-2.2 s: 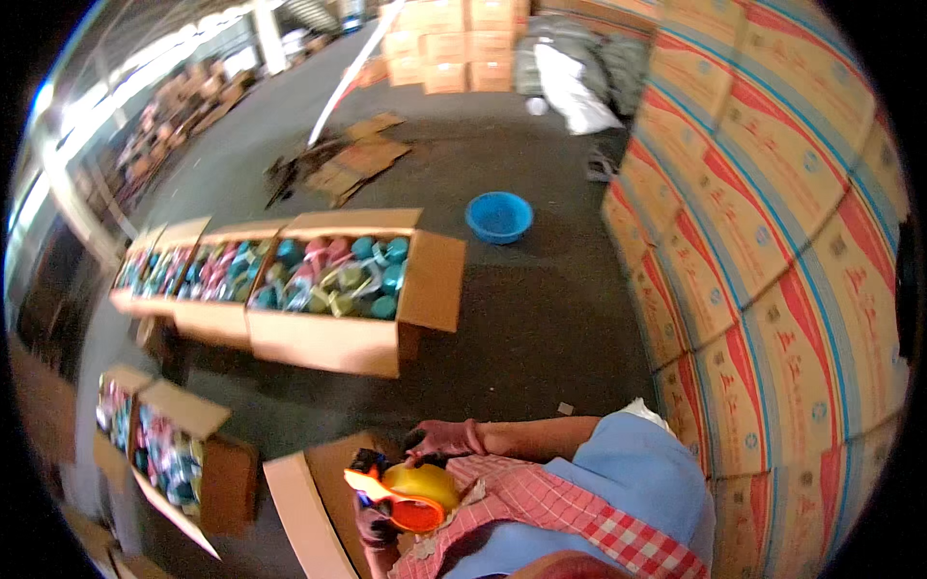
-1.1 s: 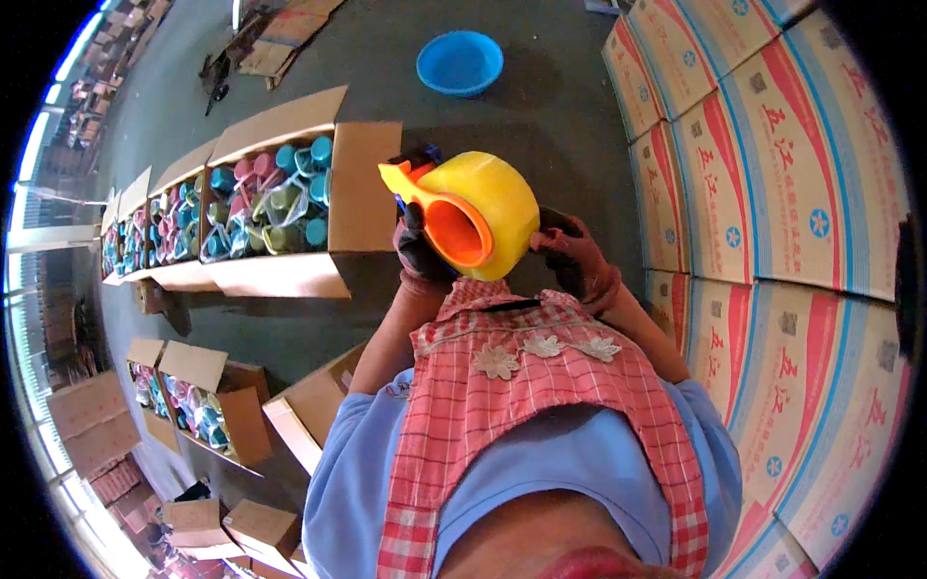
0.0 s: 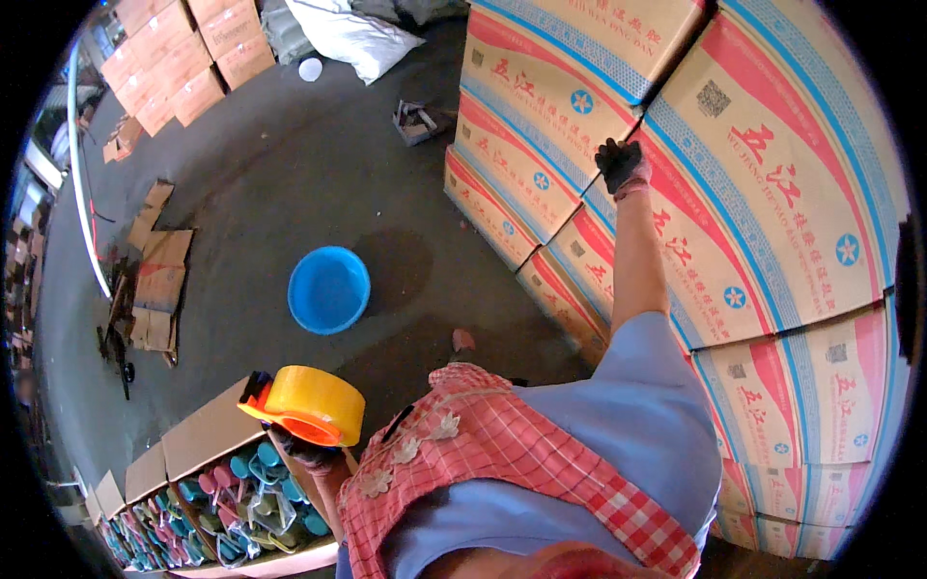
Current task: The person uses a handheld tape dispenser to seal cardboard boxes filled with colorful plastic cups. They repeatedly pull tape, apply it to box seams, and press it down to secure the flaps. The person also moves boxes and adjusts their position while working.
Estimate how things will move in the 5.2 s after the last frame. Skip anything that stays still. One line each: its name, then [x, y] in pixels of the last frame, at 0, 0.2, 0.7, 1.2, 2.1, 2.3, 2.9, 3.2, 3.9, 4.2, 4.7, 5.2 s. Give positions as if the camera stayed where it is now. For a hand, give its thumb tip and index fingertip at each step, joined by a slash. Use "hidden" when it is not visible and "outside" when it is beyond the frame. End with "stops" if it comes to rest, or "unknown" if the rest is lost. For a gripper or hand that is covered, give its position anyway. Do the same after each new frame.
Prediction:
orange and blue tape dispenser with yellow tape roll: [309, 405] [314, 360] [326, 312] [283, 356] [305, 477] [314, 485] [324, 482] [323, 454] [318, 450] [314, 454] [309, 445] [306, 428]
small knife with wrapped handle: [634, 111] [634, 111] [638, 117] [564, 152] [358, 276] [313, 344] [316, 465] [310, 488] [295, 460] [291, 449] [271, 424] [278, 395]
left hand: [268, 431]/[268, 398] [271, 383]/[275, 351] [281, 326]/[288, 298] [239, 381]/[245, 335] [291, 493]/[274, 448] [302, 509]/[279, 460] [306, 500]/[284, 459] [311, 493]/[294, 453] [307, 501]/[288, 458] [307, 505]/[286, 462] [295, 488]/[282, 446] [282, 473]/[274, 432]
right hand: [634, 141]/[618, 143] [639, 119]/[618, 119] [642, 118]/[632, 115] [527, 287]/[530, 284] [375, 268]/[362, 270] [331, 329]/[311, 330] [334, 427]/[287, 435] [322, 449]/[290, 462] [314, 432]/[279, 432] [310, 422]/[273, 424] [309, 402]/[265, 422] [296, 378]/[272, 384]

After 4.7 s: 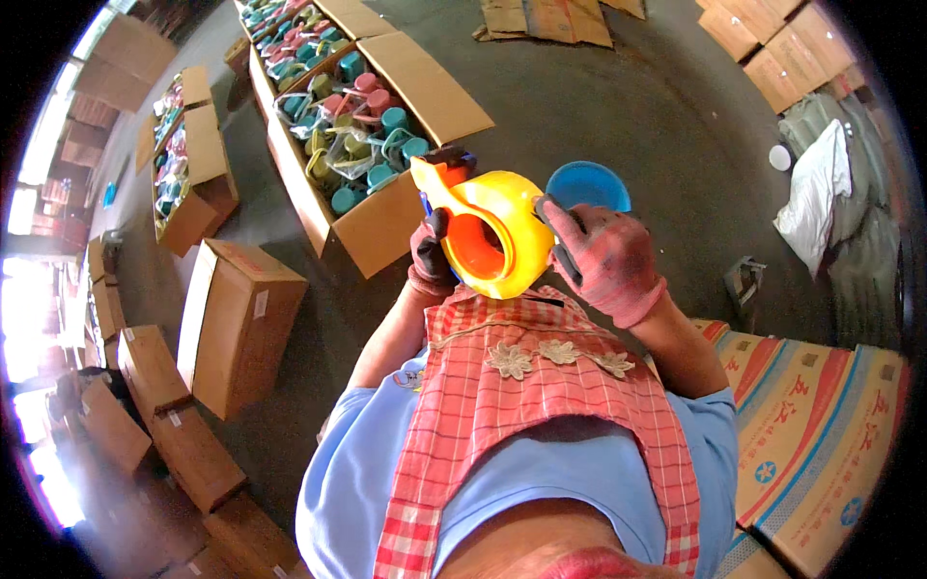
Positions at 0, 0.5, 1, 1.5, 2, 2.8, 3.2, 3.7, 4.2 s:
orange and blue tape dispenser with yellow tape roll: [487, 229] [507, 227] [513, 231] [527, 234] [545, 251] [555, 257] [575, 269] [576, 277] [580, 277]
small knife with wrapped handle: [542, 210] [568, 216] [609, 198] [594, 230] [619, 209] [662, 173] [685, 165] [703, 162] [730, 146]
left hand: [435, 212]/[475, 193] [453, 199]/[493, 185] [465, 195]/[505, 187] [487, 201]/[527, 199] [512, 226]/[552, 199] [512, 210]/[566, 203] [515, 242]/[568, 203] [497, 265]/[570, 195] [513, 241]/[580, 211]
right hand: [556, 247]/[543, 201] [578, 229]/[575, 204] [596, 218]/[602, 187] [587, 244]/[596, 213] [626, 206]/[642, 170] [648, 179]/[668, 143] [663, 167]/[690, 130] [679, 160]/[710, 126] [700, 137]/[731, 108]

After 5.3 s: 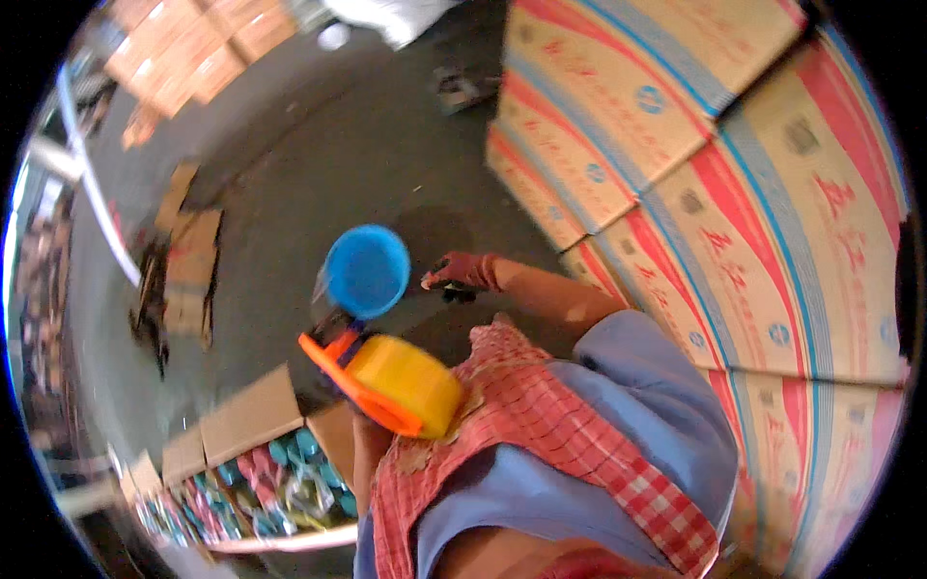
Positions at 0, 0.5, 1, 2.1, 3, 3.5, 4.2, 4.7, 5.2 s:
orange and blue tape dispenser with yellow tape roll: hidden hidden hidden [434, 343] [375, 450] [391, 428] [384, 534] outside outside
small knife with wrapped handle: hidden [691, 162] [709, 139] hidden [702, 130] [704, 128] hidden hidden hidden
right hand: [428, 279]/[434, 284] [701, 161]/[701, 146] [686, 132]/[689, 132] [601, 79]/[606, 64] [698, 127]/[695, 128] [696, 123]/[687, 114] [430, 252]/[425, 252] [334, 440]/[343, 438] [403, 569]/[403, 569]

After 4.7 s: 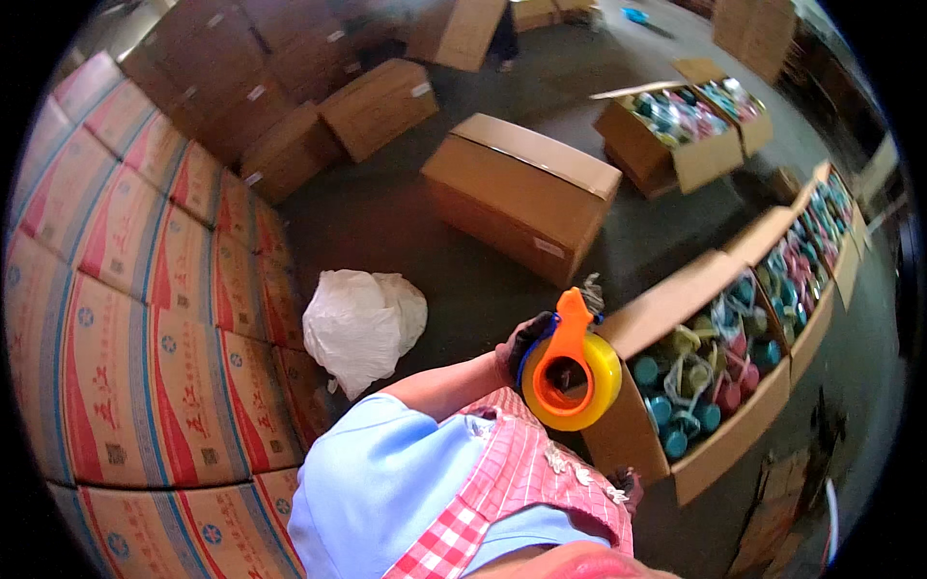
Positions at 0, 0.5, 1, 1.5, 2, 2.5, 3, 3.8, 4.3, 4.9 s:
orange and blue tape dispenser with yellow tape roll: [571, 369] [448, 210] [472, 150] [509, 165] [518, 170] [522, 174] [546, 193] [570, 200] stops
left hand: [548, 323]/[572, 324] [409, 188]/[443, 187] [451, 130]/[466, 134] [498, 156]/[506, 158] [515, 164]/[513, 170] [519, 173]/[518, 172] [532, 189]/[543, 185] [560, 194]/[569, 192] stops
right hand: [632, 468]/[623, 466] [580, 286]/[581, 282] [551, 201]/[562, 187] [544, 209]/[553, 196] [542, 189]/[536, 195] [537, 180]/[532, 184] [566, 209]/[565, 212] [634, 265]/[632, 271] [601, 221]/[596, 223] [605, 228]/[603, 231]

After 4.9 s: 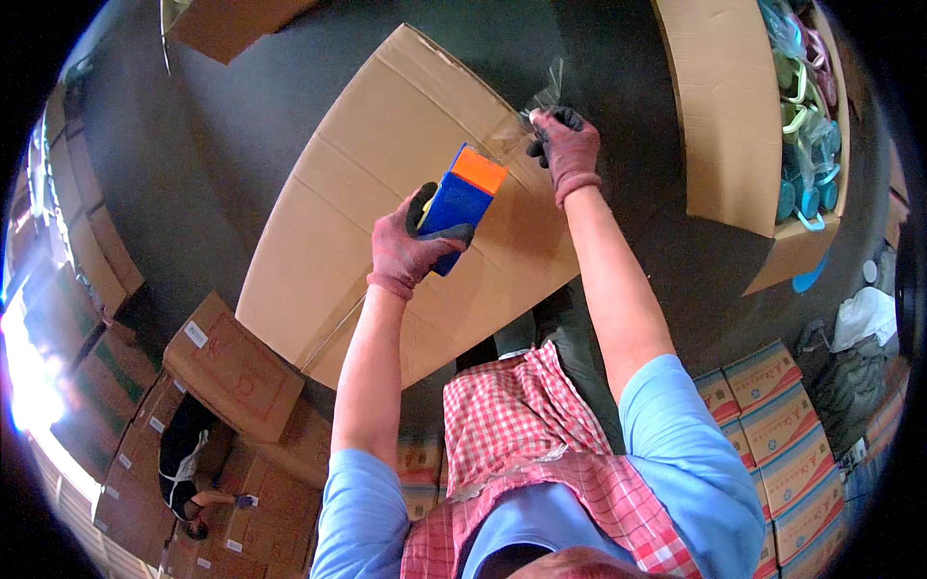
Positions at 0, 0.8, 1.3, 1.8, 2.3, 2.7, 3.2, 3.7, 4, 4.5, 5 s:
orange and blue tape dispenser with yellow tape roll: [461, 203] [452, 209] [420, 222] [419, 350] [506, 555] outside outside [725, 501] [777, 481] [827, 458] [859, 435]
left hand: [459, 240]/[434, 192] [452, 249]/[426, 199] [423, 263]/[399, 214] [344, 373]/[370, 318] [465, 566]/[513, 550] outside outside [740, 501]/[729, 505] [794, 475]/[780, 482] [850, 446]/[840, 454] [868, 431]/[859, 435]
right hand: [542, 109]/[544, 114] [542, 140]/[563, 140] [505, 113]/[511, 134] [661, 254]/[653, 246] outside outside outside [720, 512]/[730, 497] [723, 504]/[727, 496] [746, 513]/[750, 503] [756, 512]/[756, 501]

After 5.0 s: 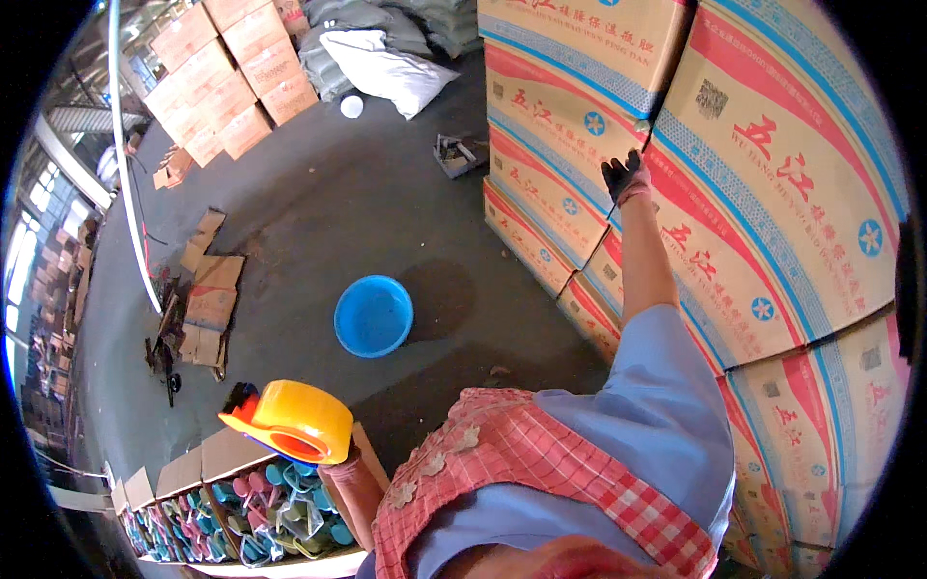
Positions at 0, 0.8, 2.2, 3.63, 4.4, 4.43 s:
orange and blue tape dispenser with yellow tape roll: [293, 421] [307, 391] [312, 480] [332, 502] [331, 491] [331, 490]
small knife with wrapped handle: [642, 126] [533, 294] [268, 435] [273, 481] [270, 469] [270, 469]
left hand: [272, 424]/[293, 402] [281, 409]/[284, 376] [305, 523]/[290, 492] [323, 542]/[311, 521] [325, 527]/[309, 510] [324, 528]/[309, 510]
right hand: [636, 149]/[627, 154] [532, 272]/[530, 274] [313, 446]/[273, 433] [311, 449]/[278, 456] [300, 442]/[273, 445] [298, 441]/[271, 444]

